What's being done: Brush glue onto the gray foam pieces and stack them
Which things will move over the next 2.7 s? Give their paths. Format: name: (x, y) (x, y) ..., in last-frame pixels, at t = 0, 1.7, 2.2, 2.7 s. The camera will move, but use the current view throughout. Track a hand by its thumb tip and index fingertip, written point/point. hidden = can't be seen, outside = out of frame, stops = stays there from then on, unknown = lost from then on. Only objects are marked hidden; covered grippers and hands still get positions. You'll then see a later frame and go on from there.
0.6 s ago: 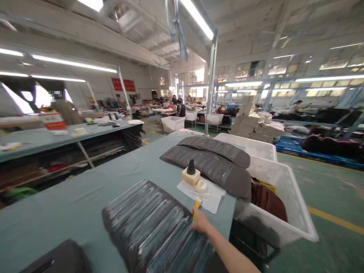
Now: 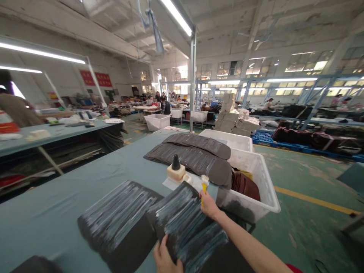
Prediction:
yellow glue brush: (204, 188) (178, 136) (183, 139) (179, 140)
stack of glue-streaked gray foam pieces: (191, 231) (174, 150) (174, 147) (171, 148)
right hand: (205, 207)/(200, 199) (177, 142)/(177, 140) (181, 145)/(182, 143) (178, 146)/(178, 144)

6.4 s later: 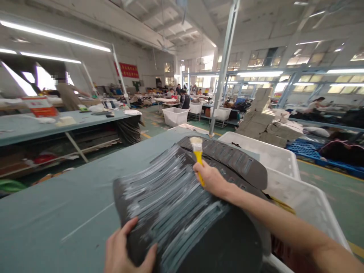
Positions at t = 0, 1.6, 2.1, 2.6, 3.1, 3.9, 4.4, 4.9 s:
yellow glue brush: (198, 157) hidden hidden outside outside (209, 226) (206, 257) outside
stack of glue-streaked gray foam pieces: (182, 216) (213, 191) stops

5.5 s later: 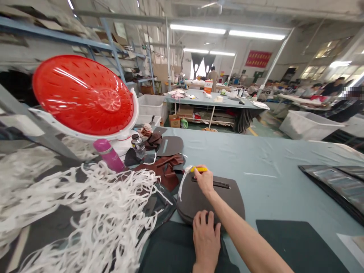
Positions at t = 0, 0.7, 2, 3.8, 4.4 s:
yellow glue brush: (196, 169) (264, 231) (215, 182) (345, 255) outside
gray foam piece with slot: (213, 199) (213, 199) (213, 199) (247, 236) (295, 261)
left hand: (215, 224)/(213, 214) (220, 223)/(216, 216) (206, 209)/(205, 199) unknown
right hand: (196, 171)/(195, 170) (266, 226)/(265, 231) (219, 183)/(216, 182) (331, 248)/(330, 247) (359, 266)/(356, 261)

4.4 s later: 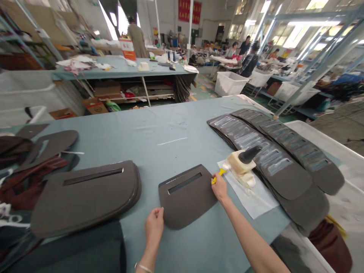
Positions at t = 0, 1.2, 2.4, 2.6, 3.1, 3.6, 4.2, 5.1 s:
yellow glue brush: (218, 176) (216, 175) (216, 175) (216, 175) (216, 176) (215, 175) (216, 174) (195, 189)
gray foam piece with slot: (188, 196) (186, 194) (186, 194) (186, 193) (186, 193) (186, 193) (186, 192) (182, 176)
dark green fabric piece: (74, 253) (74, 253) (74, 253) (74, 253) (74, 253) (74, 253) (74, 253) outside
left hand: (164, 206)/(163, 210) (159, 203)/(157, 202) (159, 202)/(157, 202) (160, 201)/(163, 193) (175, 191)/(174, 182) (177, 190)/(175, 183) (180, 189)/(176, 182) (121, 257)/(119, 259)
right hand: (214, 180)/(213, 177) (211, 181)/(211, 179) (210, 181)/(211, 180) (210, 181)/(211, 179) (210, 181)/(211, 179) (210, 181)/(211, 180) (210, 181)/(211, 180) (185, 208)/(187, 202)

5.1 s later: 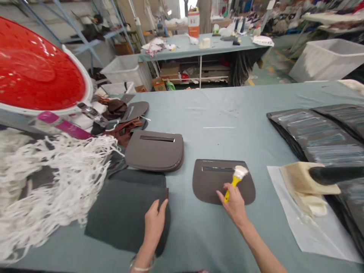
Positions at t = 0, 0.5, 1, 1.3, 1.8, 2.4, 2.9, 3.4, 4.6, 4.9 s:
yellow glue brush: (234, 183) (258, 191) (268, 201) (269, 198) (264, 181) (263, 180) (264, 179) (263, 180) (197, 154) (109, 150)
dark green fabric piece: (128, 210) (216, 197) (223, 199) (225, 199) (224, 198) (224, 197) (224, 197) (223, 196) (202, 192) (202, 192)
left hand: (166, 202)/(163, 202) (210, 207)/(208, 194) (214, 207)/(217, 194) (216, 207)/(219, 194) (197, 177)/(193, 174) (198, 177)/(198, 175) (197, 175)/(192, 170) (196, 175)/(190, 168) (151, 167)/(146, 159) (138, 170)/(140, 163)
right hand: (220, 194)/(223, 190) (243, 199)/(245, 198) (258, 213)/(253, 203) (261, 211)/(255, 201) (250, 184)/(252, 183) (249, 185)/(251, 183) (249, 185)/(252, 183) (249, 184)/(252, 183) (193, 155)/(197, 153) (110, 148)/(114, 148)

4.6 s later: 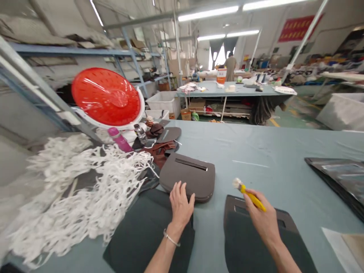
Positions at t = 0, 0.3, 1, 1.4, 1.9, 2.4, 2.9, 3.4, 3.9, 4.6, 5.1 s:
yellow glue brush: (248, 194) (162, 171) (214, 166) (184, 189) (196, 185) (196, 165) (217, 172) (213, 183) (285, 243) outside outside
gray foam piece with slot: (188, 176) (188, 176) (188, 176) (188, 176) (188, 176) (188, 176) (188, 176) (180, 175) (219, 226) (259, 263) (260, 259)
left hand: (193, 196)/(189, 186) (178, 195)/(180, 189) (176, 191)/(179, 185) (164, 177)/(169, 173) (166, 176)/(168, 169) (171, 179)/(173, 172) (172, 179)/(174, 172) (203, 173)/(203, 173) (208, 212)/(215, 201) (238, 246)/(231, 238) (234, 240)/(228, 235)
right hand: (246, 195)/(245, 192) (165, 169)/(165, 169) (213, 165)/(214, 167) (181, 187)/(181, 190) (192, 182)/(194, 183) (191, 165)/(192, 165) (215, 170)/(216, 170) (207, 183)/(206, 179) (277, 238)/(275, 235) outside outside

